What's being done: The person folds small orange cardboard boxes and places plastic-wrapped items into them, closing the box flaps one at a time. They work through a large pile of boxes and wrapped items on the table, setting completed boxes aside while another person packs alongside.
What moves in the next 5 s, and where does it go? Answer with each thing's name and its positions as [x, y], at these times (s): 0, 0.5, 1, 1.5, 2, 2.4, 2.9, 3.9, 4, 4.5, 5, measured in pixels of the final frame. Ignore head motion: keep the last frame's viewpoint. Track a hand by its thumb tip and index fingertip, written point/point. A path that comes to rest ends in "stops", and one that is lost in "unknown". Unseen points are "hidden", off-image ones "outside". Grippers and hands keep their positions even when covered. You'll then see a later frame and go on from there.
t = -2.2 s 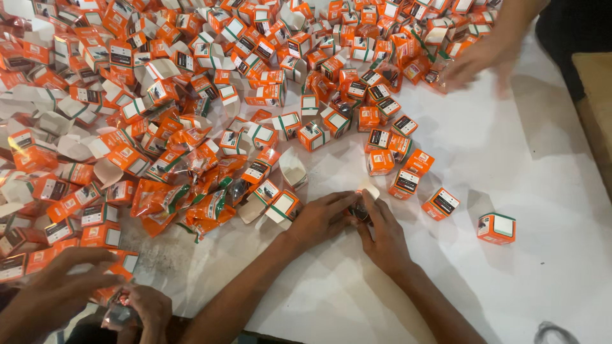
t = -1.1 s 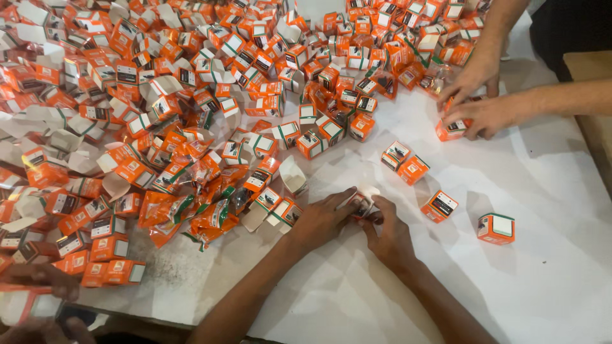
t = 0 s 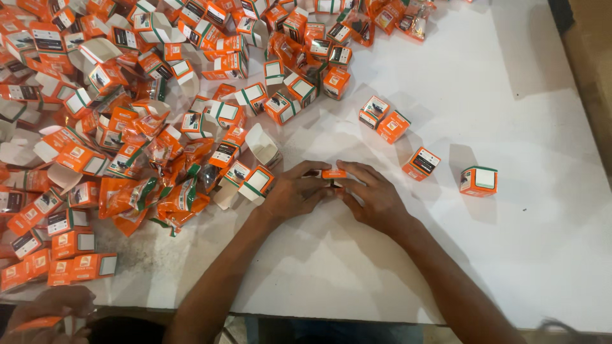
small orange cardboard box: [333, 178] [334, 180] [333, 178] [341, 174] [439, 99] stops
small orange cardboard box: [263, 147] [263, 147] [263, 147] [263, 147] [311, 183] [340, 195] [329, 185] [332, 182] [334, 183] [337, 183] [342, 180]
orange plastic-wrapped item: hidden hidden hidden hidden hidden [329, 60] [344, 185] [336, 181] stops
left hand: [329, 196]/[331, 182] [329, 194]/[324, 188] [330, 194]/[332, 181] [318, 191]/[321, 175] [325, 194]/[324, 181] [346, 216]/[351, 179] [349, 205]/[336, 145] [345, 199]/[336, 148] [346, 197]/[338, 145] [351, 209]/[347, 156] [345, 203]/[340, 157]
right hand: [341, 196]/[340, 184] [344, 196]/[345, 189] [339, 189]/[335, 179] [345, 183]/[342, 174] [330, 113]/[329, 89] [317, 60]/[334, 56] [337, 195]/[345, 175] [342, 205]/[337, 174] [346, 207]/[340, 168] [341, 190]/[356, 189] [342, 200]/[347, 186]

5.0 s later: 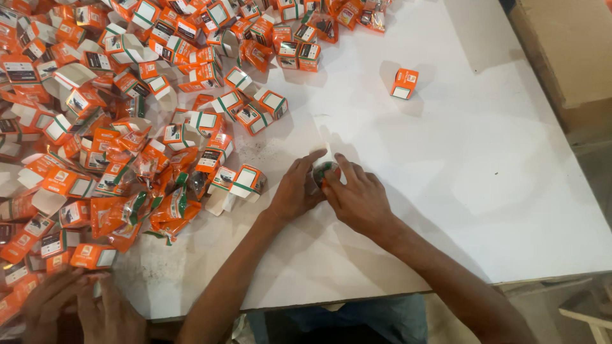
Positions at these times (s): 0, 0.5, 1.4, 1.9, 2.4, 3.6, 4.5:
small orange cardboard box: [324, 169] [318, 171] [319, 163] [318, 177] [321, 175] [375, 109] [375, 109]
small orange cardboard box: [247, 182] [247, 182] [247, 182] [247, 182] [247, 182] [279, 210] [371, 234]
left hand: [331, 193]/[321, 149] [323, 178]/[306, 157] [316, 185]/[317, 169] [321, 187]/[322, 175] [320, 184]/[316, 173] [261, 214]/[261, 198] [342, 240]/[352, 225]
right hand: [327, 190]/[331, 176] [328, 197]/[330, 161] [327, 190]/[321, 172] [332, 186]/[329, 177] [328, 180]/[326, 170] [251, 164]/[236, 145] [323, 151]/[328, 120]

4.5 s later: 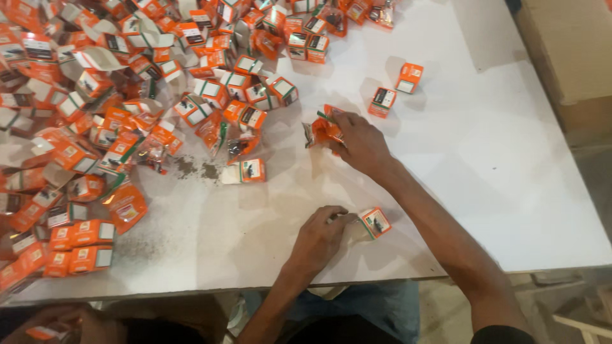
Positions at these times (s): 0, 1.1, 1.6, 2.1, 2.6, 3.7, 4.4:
small orange cardboard box: [372, 224] [358, 205] [324, 179] [276, 158] [307, 175] [337, 214] [336, 209]
orange plastic-wrapped item: hidden [366, 244] [360, 222] [383, 216] [391, 247] [340, 211] hidden
orange plastic-wrapped item: [320, 133] [322, 146] stops
left hand: [343, 230]/[353, 215] [350, 241]/[330, 191] [351, 232]/[343, 192] [277, 175]/[245, 150] [322, 194]/[315, 180] [353, 232]/[339, 176] [331, 231]/[333, 211]
right hand: [328, 143]/[334, 113] [362, 232]/[371, 196] [356, 237]/[362, 207] [388, 218]/[386, 196] [401, 223]/[391, 247] [346, 229]/[347, 209] [343, 232]/[339, 210]

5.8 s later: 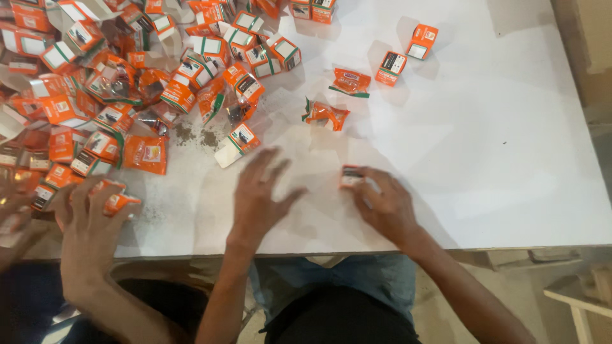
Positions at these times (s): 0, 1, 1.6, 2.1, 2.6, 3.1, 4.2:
small orange cardboard box: [352, 178] [473, 57] stops
small orange cardboard box: [240, 141] [342, 181] [356, 192] [356, 193] [356, 198] [356, 197] [350, 190]
orange plastic-wrapped item: [325, 114] [381, 203] [366, 181] [397, 201] [366, 200] [359, 198] [349, 189]
left hand: [304, 189]/[286, 163] [340, 199]/[342, 155] [352, 215]/[349, 162] [356, 215]/[350, 160] [354, 218]/[355, 166] [356, 216]/[353, 164] [347, 206]/[335, 176]
right hand: [358, 187]/[358, 183] [392, 189]/[378, 184] [370, 203]/[368, 184] [394, 194]/[383, 207] [372, 217]/[360, 190] [359, 212]/[358, 194] [355, 203]/[361, 174]

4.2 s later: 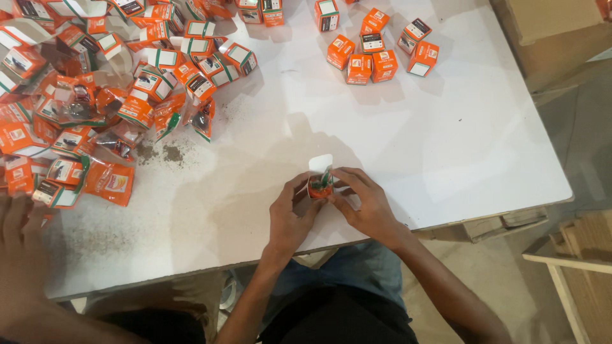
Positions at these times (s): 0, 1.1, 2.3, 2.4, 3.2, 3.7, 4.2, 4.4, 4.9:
small orange cardboard box: [320, 183] [327, 191] [323, 191] [324, 191] [308, 183] [305, 186] [325, 173] [324, 176] [337, 186]
orange plastic-wrapped item: [321, 183] [393, 228] hidden hidden hidden hidden hidden hidden hidden
orange plastic-wrapped item: [109, 182] [109, 182] [109, 182] [109, 182] [109, 182] [238, 113] [377, 164] [350, 180] [355, 192]
left hand: [323, 201]/[308, 174] [333, 206]/[316, 180] [329, 207]/[312, 180] [329, 207]/[311, 178] [315, 201]/[295, 172] [311, 203]/[289, 180] [331, 189]/[311, 162] [343, 191]/[330, 161] [350, 198]/[341, 164]
right hand: [330, 197]/[331, 168] [390, 163]/[406, 164] [321, 306]/[318, 299] [332, 292]/[330, 284] [320, 165]/[336, 158] [241, 118]/[249, 104] [368, 151]/[370, 130] [342, 176]/[347, 163] [361, 200]/[372, 154]

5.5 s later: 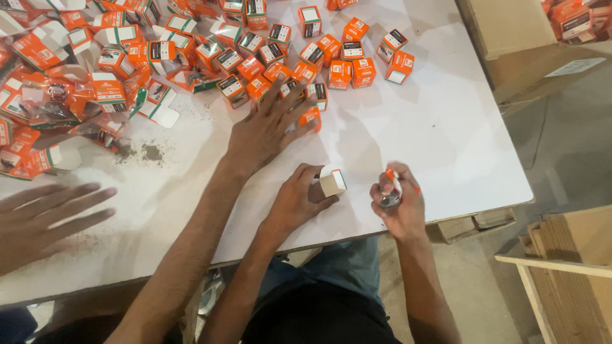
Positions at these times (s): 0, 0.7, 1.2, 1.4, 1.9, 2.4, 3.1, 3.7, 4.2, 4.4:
small orange cardboard box: [330, 182] [327, 184] [325, 184] [324, 181] [316, 177] [312, 179] [302, 176] [301, 188] [296, 192] [294, 190]
orange plastic-wrapped item: [391, 189] [359, 188] [352, 186] [325, 186] [313, 183] hidden hidden hidden hidden hidden
left hand: [336, 201]/[324, 170] [329, 203]/[319, 172] [329, 203]/[320, 171] [328, 202]/[316, 173] [324, 201]/[313, 172] [320, 198]/[305, 169] [300, 183]/[298, 173] [288, 196]/[295, 184] [288, 216]/[286, 204] [292, 204]/[291, 196]
right hand: [397, 178]/[394, 168] [343, 182]/[340, 171] [353, 205]/[358, 170] [328, 191]/[332, 173] [319, 194]/[317, 178] [316, 185]/[316, 178] [309, 192]/[305, 172] [307, 198]/[310, 185] [305, 206]/[298, 192] [301, 203]/[297, 193]

